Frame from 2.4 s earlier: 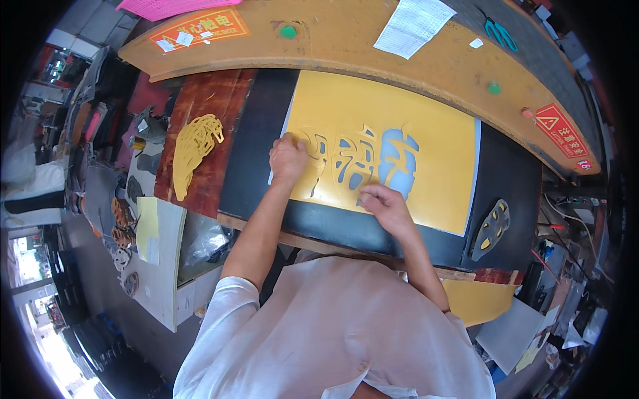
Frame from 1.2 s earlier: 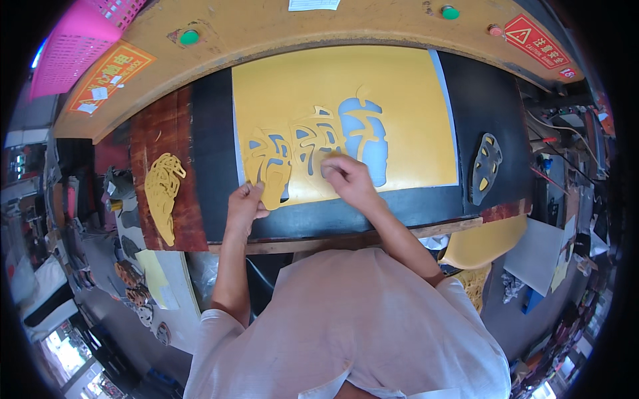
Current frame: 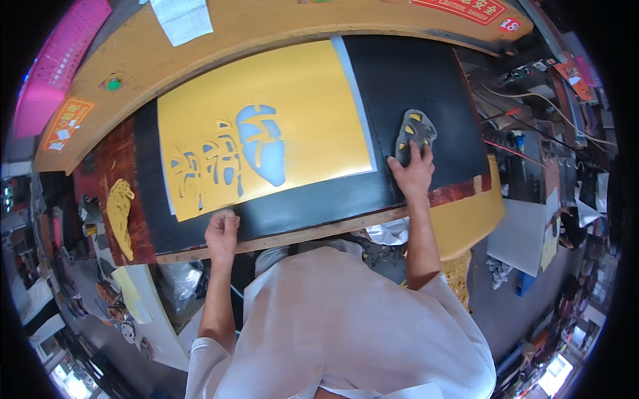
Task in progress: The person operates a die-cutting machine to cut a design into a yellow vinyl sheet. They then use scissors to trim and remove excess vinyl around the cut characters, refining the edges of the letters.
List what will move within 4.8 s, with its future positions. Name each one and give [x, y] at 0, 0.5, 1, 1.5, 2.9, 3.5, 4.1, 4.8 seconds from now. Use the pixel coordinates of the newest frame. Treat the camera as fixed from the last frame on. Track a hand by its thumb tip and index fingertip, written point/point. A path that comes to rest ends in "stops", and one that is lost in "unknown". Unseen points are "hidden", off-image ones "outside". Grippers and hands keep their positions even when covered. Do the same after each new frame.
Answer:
yellow vinyl sheet: [262, 122] [255, 129] [248, 129] [259, 125] [257, 117] [260, 122] [253, 118] [249, 119]
metal cutting die: [413, 140] [411, 136] [400, 134] [397, 141] [397, 141] [397, 141] [407, 129] [355, 102]
left hand: [231, 211]/[231, 212] [262, 201]/[259, 176] [200, 194]/[186, 182] [178, 189]/[176, 198] [171, 160]/[173, 170] [177, 178]/[177, 186] [172, 182]/[162, 178] [184, 183]/[173, 173]
right hand: [392, 160]/[413, 142] [398, 152]/[420, 135] [392, 147]/[403, 135] [368, 124]/[372, 132] [362, 113]/[363, 115] [363, 116]/[369, 123] [385, 126]/[403, 116] [350, 129]/[358, 105]

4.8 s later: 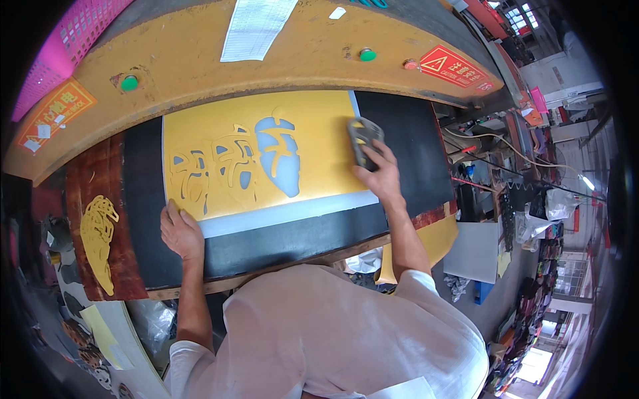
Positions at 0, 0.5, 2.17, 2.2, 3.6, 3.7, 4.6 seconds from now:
yellow vinyl sheet: [262, 150] [264, 150] hidden hidden [287, 232] [290, 232] [293, 224]
metal cutting die: [366, 146] [331, 141] hidden hidden [434, 212] [456, 222] [423, 232]
black-topped sliding press table: [295, 237] [292, 235] [312, 178] [311, 178] [319, 304] stops
yellow vinyl cut-out piece: hidden hidden hidden hidden [381, 226] [381, 215] [365, 251]
left hand: [183, 211]/[170, 199] [240, 257]/[237, 261] [276, 196]/[272, 199] [276, 198]/[273, 201] [346, 275]/[347, 265] [346, 275]/[347, 265] [325, 213]/[328, 223]
right hand: [358, 169]/[366, 148] [379, 174]/[381, 168] [354, 182]/[357, 182] [354, 183]/[357, 184] [437, 219]/[438, 196] [458, 226]/[461, 202] [359, 205]/[353, 195]

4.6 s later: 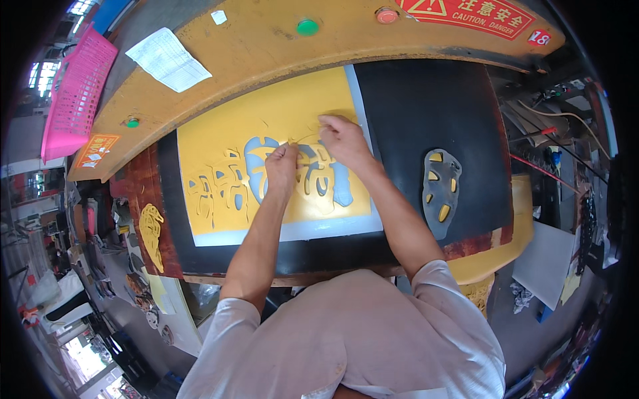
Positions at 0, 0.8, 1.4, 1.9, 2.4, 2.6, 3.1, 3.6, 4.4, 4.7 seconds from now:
yellow vinyl cut-out piece: [316, 175] [298, 170] [294, 168] [298, 167] [291, 161] [293, 164] [292, 167] [287, 166] [293, 169] [310, 170]
left hand: [294, 140]/[299, 152] [297, 139]/[304, 149] [302, 133]/[296, 124] [303, 120]/[297, 129] [289, 144]/[287, 150] [292, 127]/[295, 139] [291, 118]/[295, 136] [292, 113]/[293, 133] [283, 160]/[284, 158] [312, 167]/[307, 166]
right hand: [324, 127]/[321, 119] [321, 143]/[316, 129] [304, 132]/[300, 128] [314, 102]/[315, 100] [315, 98]/[318, 97] [310, 98]/[319, 101] [306, 134]/[316, 136] [318, 202]/[325, 199] [330, 140]/[333, 137] [344, 176]/[344, 172]

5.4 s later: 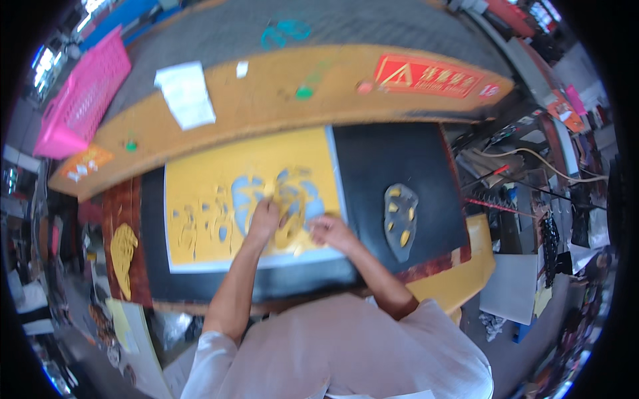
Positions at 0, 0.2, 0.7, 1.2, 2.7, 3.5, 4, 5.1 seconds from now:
teal-handled scissors: [284, 32] [284, 32] [277, 30] [344, 45] [300, 159] [307, 160] [310, 159] [304, 158]
yellow vinyl cut-out piece: [290, 211] [293, 211] [301, 206] [308, 188] [304, 184] stops
left hand: [277, 204]/[284, 208] [274, 209]/[278, 209] [281, 185]/[290, 184] [288, 173]/[292, 173] [300, 188]/[305, 189] [295, 185]/[304, 191] [300, 186]/[307, 192] [302, 189]/[307, 192]
right hand: [310, 227]/[306, 226] [333, 193]/[326, 191] [284, 32]/[293, 25] [348, 43]/[350, 39] [305, 162]/[310, 166] [314, 163]/[305, 169] [315, 162]/[308, 166] [308, 159]/[305, 166]

